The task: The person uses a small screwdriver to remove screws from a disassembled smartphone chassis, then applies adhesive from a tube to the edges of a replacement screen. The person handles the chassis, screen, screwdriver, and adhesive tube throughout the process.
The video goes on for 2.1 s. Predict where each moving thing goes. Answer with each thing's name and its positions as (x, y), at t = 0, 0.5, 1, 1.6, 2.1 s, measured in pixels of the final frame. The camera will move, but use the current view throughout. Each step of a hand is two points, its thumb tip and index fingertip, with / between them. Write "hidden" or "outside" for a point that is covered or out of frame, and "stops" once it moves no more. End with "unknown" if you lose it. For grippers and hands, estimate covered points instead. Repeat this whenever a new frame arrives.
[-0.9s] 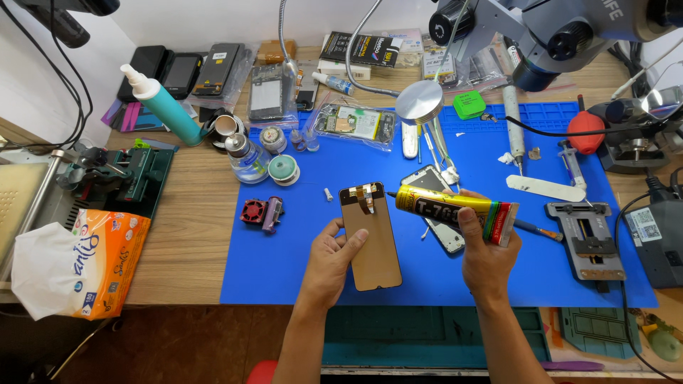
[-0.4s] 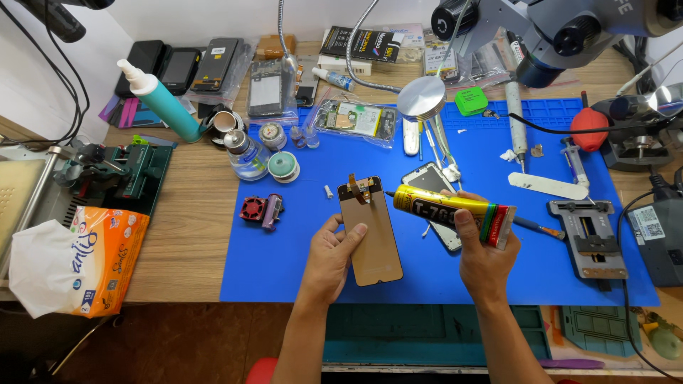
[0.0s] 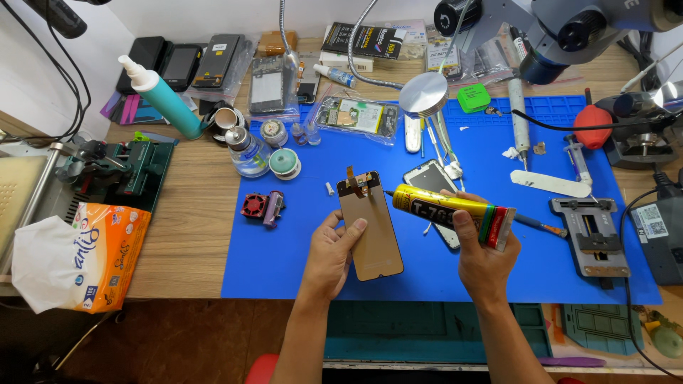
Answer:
phone screen with copper-colored back: (370, 226) (368, 222) (363, 218) (354, 212) (348, 208)
gold T-7000 adhesive tube: (451, 212) (449, 216) (445, 219) (440, 225) (439, 229)
left hand: (363, 225)/(361, 217) (360, 220)/(357, 214) (357, 217)/(352, 210) (348, 213)/(343, 205) (342, 209)/(337, 202)
right hand: (459, 214)/(457, 200) (456, 219)/(455, 204) (451, 222)/(452, 207) (446, 226)/(447, 212) (445, 231)/(445, 217)

